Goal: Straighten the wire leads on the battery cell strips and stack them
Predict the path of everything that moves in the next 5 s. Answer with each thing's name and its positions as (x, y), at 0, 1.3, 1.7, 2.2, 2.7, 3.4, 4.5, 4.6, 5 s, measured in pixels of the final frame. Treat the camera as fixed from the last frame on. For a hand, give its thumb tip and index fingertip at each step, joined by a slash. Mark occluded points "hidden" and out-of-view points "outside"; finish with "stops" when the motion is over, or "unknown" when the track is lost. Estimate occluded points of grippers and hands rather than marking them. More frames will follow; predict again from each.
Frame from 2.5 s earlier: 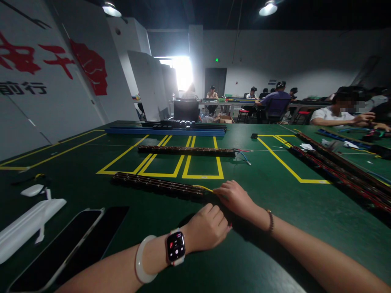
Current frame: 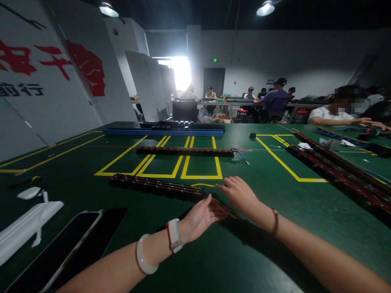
left hand: (212, 195)/(218, 203) (210, 203)/(205, 209) (222, 223)/(215, 225) (227, 249)/(221, 243) (215, 201)/(224, 214) (211, 199)/(214, 204) (212, 201)/(215, 204) (213, 203)/(214, 207) (209, 207)/(206, 213)
right hand: (224, 192)/(216, 187) (220, 194)/(213, 189) (211, 203)/(211, 188) (220, 198)/(216, 196) (219, 205)/(213, 197) (214, 218)/(214, 213) (219, 197)/(213, 190) stops

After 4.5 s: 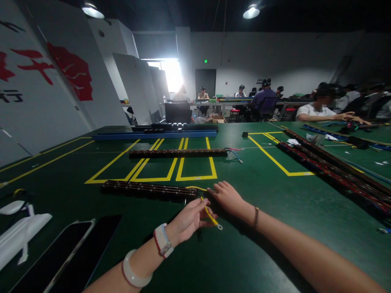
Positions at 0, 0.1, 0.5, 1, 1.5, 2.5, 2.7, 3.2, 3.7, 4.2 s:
left hand: (206, 201)/(210, 204) (207, 202)/(209, 206) (204, 207)/(202, 213) (210, 210)/(206, 212) (215, 212)/(214, 222) (203, 198)/(206, 202) (204, 198)/(206, 202) (203, 196)/(209, 202) (206, 201)/(210, 206) (206, 203)/(212, 210)
right hand: (214, 197)/(208, 190) (214, 198)/(207, 190) (215, 196)/(207, 191) (207, 200)/(203, 188) (210, 199)/(209, 191) (208, 212)/(204, 205) (207, 213)/(202, 205) (214, 198)/(208, 191) (212, 198)/(205, 193) (212, 194)/(206, 190)

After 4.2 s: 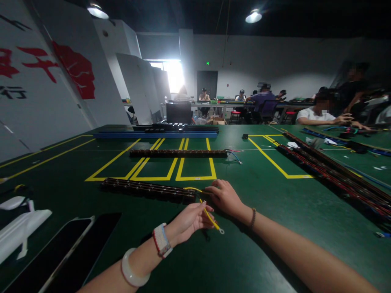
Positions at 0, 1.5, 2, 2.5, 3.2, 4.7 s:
left hand: (206, 203)/(211, 211) (209, 209)/(206, 218) (208, 209)/(204, 218) (207, 207)/(205, 218) (211, 206)/(209, 219) (203, 198)/(207, 203)

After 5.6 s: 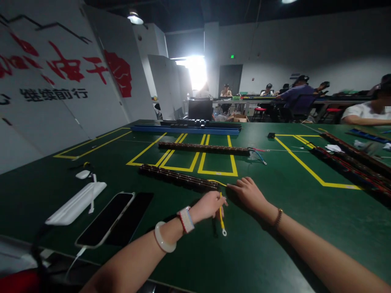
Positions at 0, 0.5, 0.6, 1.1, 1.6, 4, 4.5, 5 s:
dark battery cell strip with yellow wire leads: (179, 177) (179, 177) (179, 177) (179, 177) (183, 172) (200, 150) stops
dark battery cell strip with red, blue and green wire leads: (360, 176) (360, 176) (360, 176) (360, 176) (360, 176) outside (390, 194) (387, 191)
left hand: (227, 198)/(227, 205) (229, 197)/(223, 200) (227, 199)/(221, 198) (158, 220)/(147, 202) (149, 223)/(146, 211) unknown
right hand: (235, 191)/(228, 186) (236, 189)/(228, 184) (236, 189)/(229, 184) (216, 192)/(217, 178) (212, 177)/(217, 172) (385, 198)/outside (373, 199)/outside (379, 199)/outside

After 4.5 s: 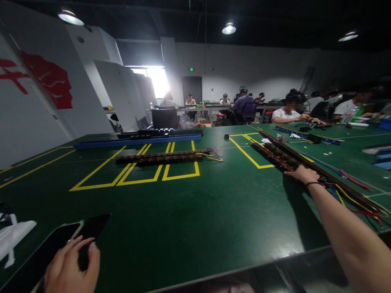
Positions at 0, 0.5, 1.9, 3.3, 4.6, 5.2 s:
dark battery cell strip with red, blue and green wire leads: (287, 165) (286, 164) (134, 189) (139, 185) (136, 186) (133, 186)
right hand: (283, 171)/(296, 167) (285, 170)/(300, 173) (146, 193)/(159, 183) (204, 192)/(203, 186) (204, 177)/(203, 178) (205, 191)/(201, 188)

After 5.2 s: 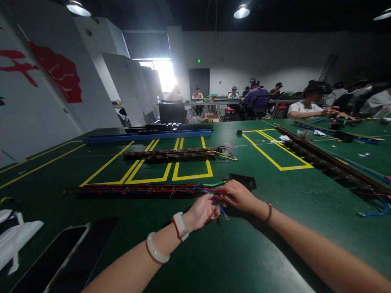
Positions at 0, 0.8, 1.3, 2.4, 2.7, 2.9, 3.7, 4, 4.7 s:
right hand: (223, 197)/(217, 192) (196, 170)/(200, 171) (223, 187)/(216, 183) (211, 182)/(209, 169) (225, 173)/(221, 168) (229, 190)/(221, 178) (221, 200)/(222, 198) (221, 197)/(224, 197) (222, 182)/(220, 181)

